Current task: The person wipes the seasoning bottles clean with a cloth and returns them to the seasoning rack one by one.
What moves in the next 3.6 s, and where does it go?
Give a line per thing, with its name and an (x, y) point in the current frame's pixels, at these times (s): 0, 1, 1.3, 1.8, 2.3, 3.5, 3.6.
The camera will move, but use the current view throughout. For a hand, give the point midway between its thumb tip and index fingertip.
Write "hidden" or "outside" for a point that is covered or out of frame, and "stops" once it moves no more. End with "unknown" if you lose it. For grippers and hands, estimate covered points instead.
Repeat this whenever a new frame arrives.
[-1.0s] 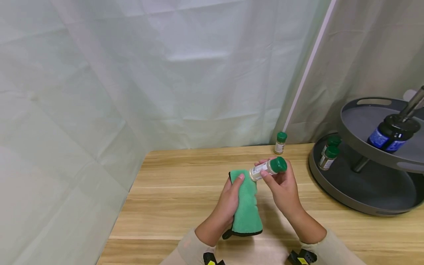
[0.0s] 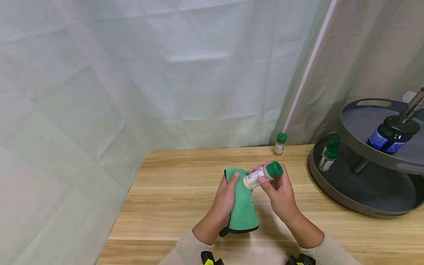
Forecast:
green cleaning cloth: (242, 202) (245, 206) (243, 204) (239, 200) (237, 197) (234, 193) (233, 193)
green-capped bottle of pale seasoning: (262, 175) (266, 171) (263, 174) (261, 176) (262, 172) (302, 164) (305, 163)
left hand: (233, 174) (238, 177) (236, 175) (230, 171) (228, 169) (224, 169) (223, 170)
right hand: (255, 172) (258, 168) (255, 171) (252, 173) (253, 168) (293, 161) (295, 161)

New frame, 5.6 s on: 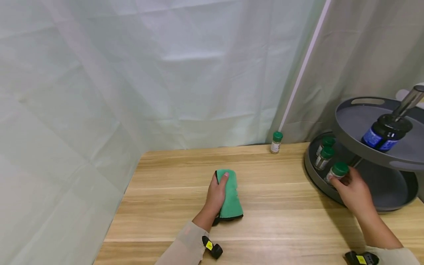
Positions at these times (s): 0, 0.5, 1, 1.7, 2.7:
green-capped bottle of pale seasoning: (337, 174) (332, 170) (326, 163) (322, 156) (326, 151)
right hand: (329, 174) (324, 170) (320, 162) (319, 155) (296, 151)

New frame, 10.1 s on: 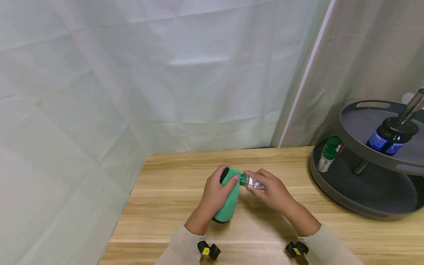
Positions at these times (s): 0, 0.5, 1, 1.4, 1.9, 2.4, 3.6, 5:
green cleaning cloth: (229, 195) (227, 194) (226, 193) (227, 193) (230, 194) (232, 196) (242, 205) (246, 209)
green-capped bottle of brown seasoning: (252, 183) (251, 184) (250, 182) (251, 180) (249, 181) (250, 186) (260, 178) (264, 176)
left hand: (230, 173) (227, 171) (226, 170) (226, 171) (226, 170) (230, 172) (242, 181) (248, 186)
right hand: (239, 181) (238, 183) (238, 182) (238, 179) (238, 182) (238, 179) (253, 168) (260, 167)

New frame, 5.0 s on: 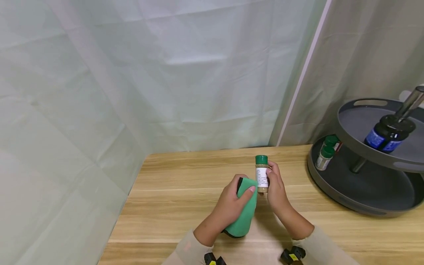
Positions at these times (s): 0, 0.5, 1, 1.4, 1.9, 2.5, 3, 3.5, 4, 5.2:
green cleaning cloth: (244, 208) (240, 203) (235, 198) (241, 203) (241, 204) (236, 199) (242, 204) (242, 204) (236, 199) (239, 202)
green-capped bottle of brown seasoning: (262, 174) (255, 178) (249, 182) (257, 177) (257, 176) (250, 183) (257, 178) (257, 177) (250, 182) (254, 179)
left hand: (246, 185) (237, 177) (229, 172) (240, 179) (240, 180) (231, 173) (240, 180) (241, 180) (231, 174) (237, 178)
right hand: (258, 166) (249, 168) (240, 174) (249, 168) (253, 166) (242, 173) (251, 168) (254, 166) (243, 173) (249, 169)

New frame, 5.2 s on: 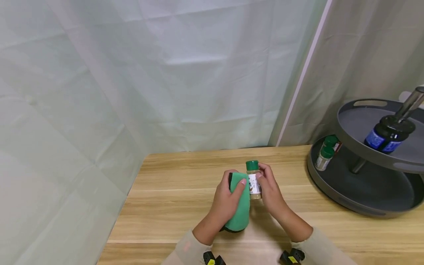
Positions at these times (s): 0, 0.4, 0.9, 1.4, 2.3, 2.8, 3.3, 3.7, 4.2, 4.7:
left hand: (236, 178) (229, 172) (240, 180) (238, 179) (238, 179) (242, 182) (232, 175) (236, 178) (244, 184) (234, 176)
right hand: (249, 169) (239, 175) (249, 169) (251, 168) (248, 170) (257, 166) (244, 172) (247, 171) (259, 165) (245, 171)

